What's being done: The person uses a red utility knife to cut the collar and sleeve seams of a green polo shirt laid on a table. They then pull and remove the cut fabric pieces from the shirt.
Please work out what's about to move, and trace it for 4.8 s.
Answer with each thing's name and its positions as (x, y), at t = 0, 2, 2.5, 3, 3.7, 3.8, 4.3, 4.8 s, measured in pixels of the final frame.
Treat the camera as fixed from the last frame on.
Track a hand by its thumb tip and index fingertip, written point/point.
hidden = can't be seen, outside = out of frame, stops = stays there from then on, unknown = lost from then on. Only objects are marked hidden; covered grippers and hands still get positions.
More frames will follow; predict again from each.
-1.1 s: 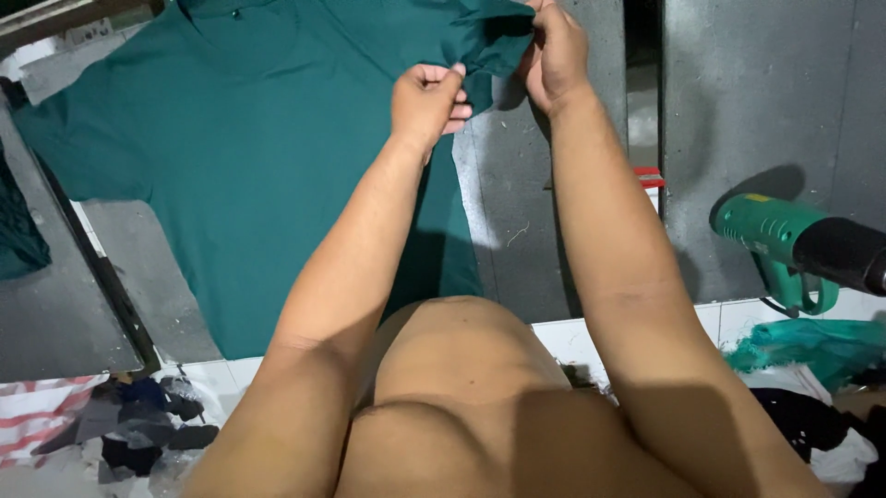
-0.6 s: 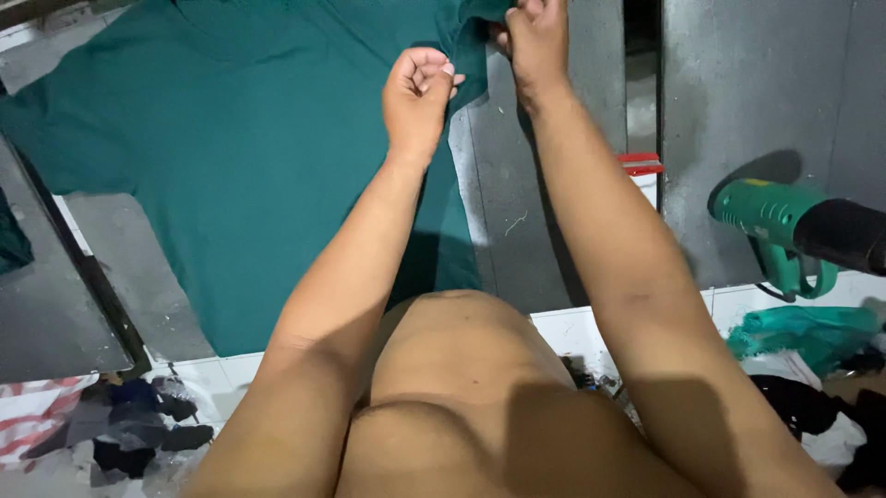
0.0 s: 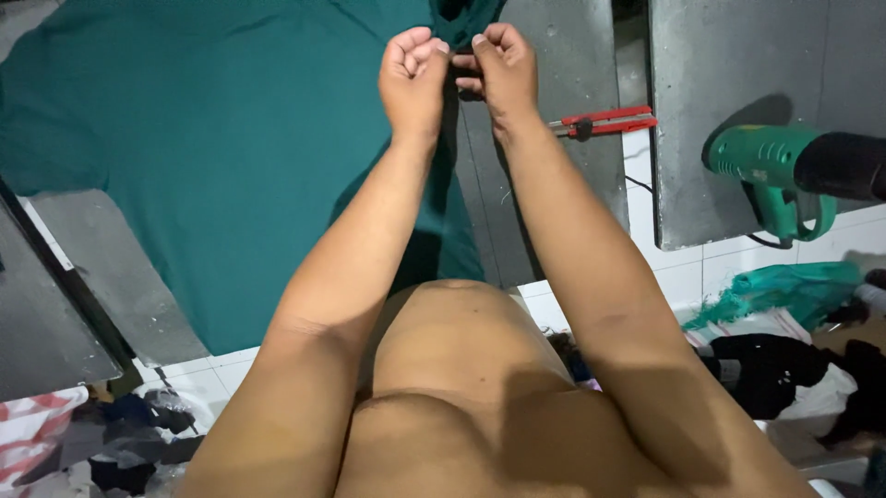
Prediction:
green short-sleeved shirt: (256, 138) hidden hidden (246, 117) (267, 178) (274, 184) (277, 259) (301, 215)

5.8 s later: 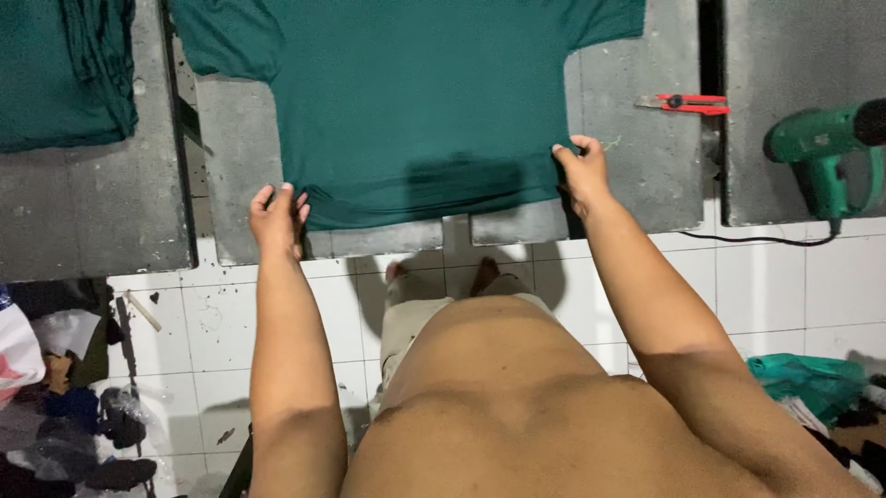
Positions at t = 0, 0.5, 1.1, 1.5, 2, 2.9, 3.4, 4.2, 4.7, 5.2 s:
green short-sleeved shirt: (422, 76) (412, 67) (408, 72) (399, 80) (400, 83) (398, 94) (383, 102) (385, 108) (394, 121) (418, 117)
left hand: (289, 185)/(272, 189) (295, 175)/(294, 172) (317, 182)/(310, 175) (310, 187)/(303, 172) (308, 193)/(297, 173) (295, 182)/(296, 170) (294, 186)/(295, 169) (297, 184)/(306, 180) (291, 190)/(295, 186) (275, 185)/(272, 177)
right hand: (551, 144)/(568, 138) (508, 143)/(511, 121) (318, 186)/(319, 184) (315, 191)/(318, 182) (316, 180)/(322, 183) (331, 165)/(333, 169) (324, 164)/(328, 170) (305, 193)/(313, 178) (402, 168)/(399, 169) (426, 193)/(429, 175)

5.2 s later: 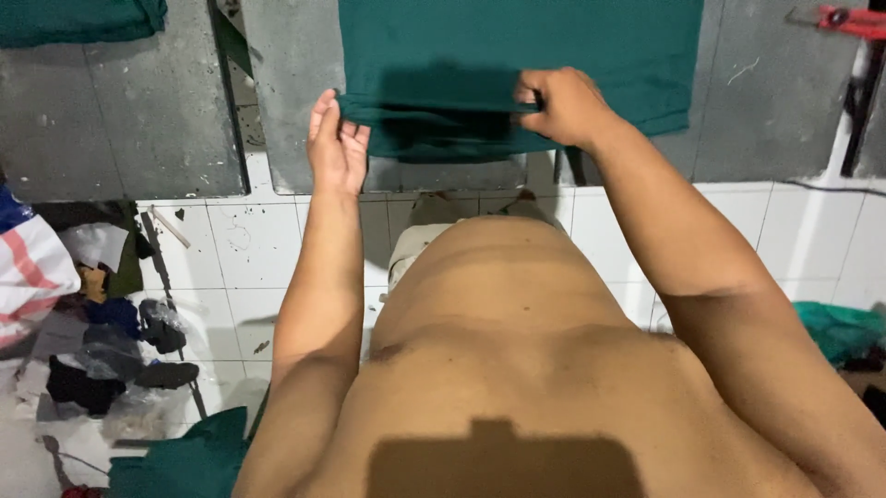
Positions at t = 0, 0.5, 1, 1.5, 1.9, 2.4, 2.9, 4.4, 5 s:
green short-sleeved shirt: (519, 21) (542, 28) (538, 38) (541, 1) outside outside (546, 9) (525, 83) (551, 10)
left hand: (336, 103)/(331, 92) (345, 114)/(334, 103) (344, 121)/(332, 110) (338, 126)/(322, 114) (339, 128)/(323, 116) (338, 128)/(323, 116) (345, 145)/(317, 129) (364, 266)/(359, 262) (475, 227)/(467, 226)
right hand: (517, 121)/(521, 99) (645, 55)/(653, 67) (691, 106)/(687, 90) (764, 69)/(751, 53) (796, 67)/(789, 19) (777, 73)/(791, 8) (779, 65)/(774, 24) (644, 247)/(650, 250) (621, 186)/(622, 180)

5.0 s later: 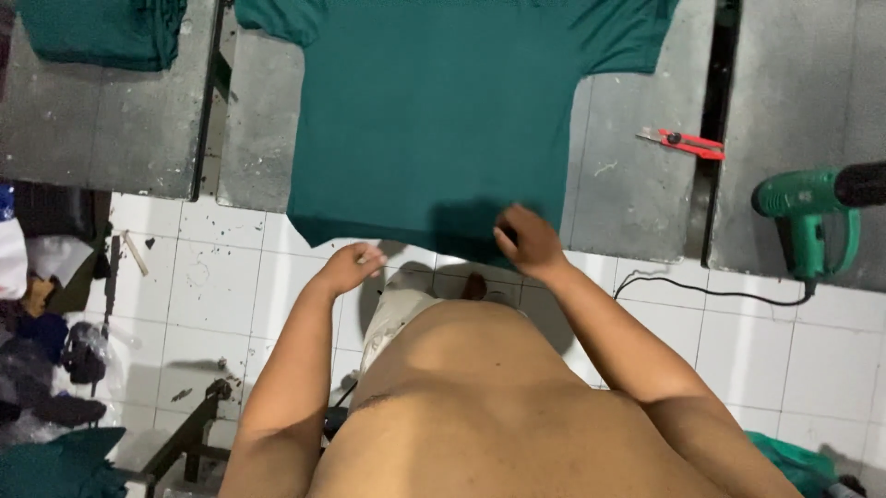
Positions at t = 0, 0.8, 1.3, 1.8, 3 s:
green short-sleeved shirt: (440, 90) (431, 56) (434, 65) (439, 85) (438, 82)
left hand: (383, 260)/(379, 260) (292, 82)/(284, 63) (281, 4)/outside (251, 9)/(237, 5) outside
right hand: (498, 233)/(500, 229) (494, 137)/(517, 105) stops

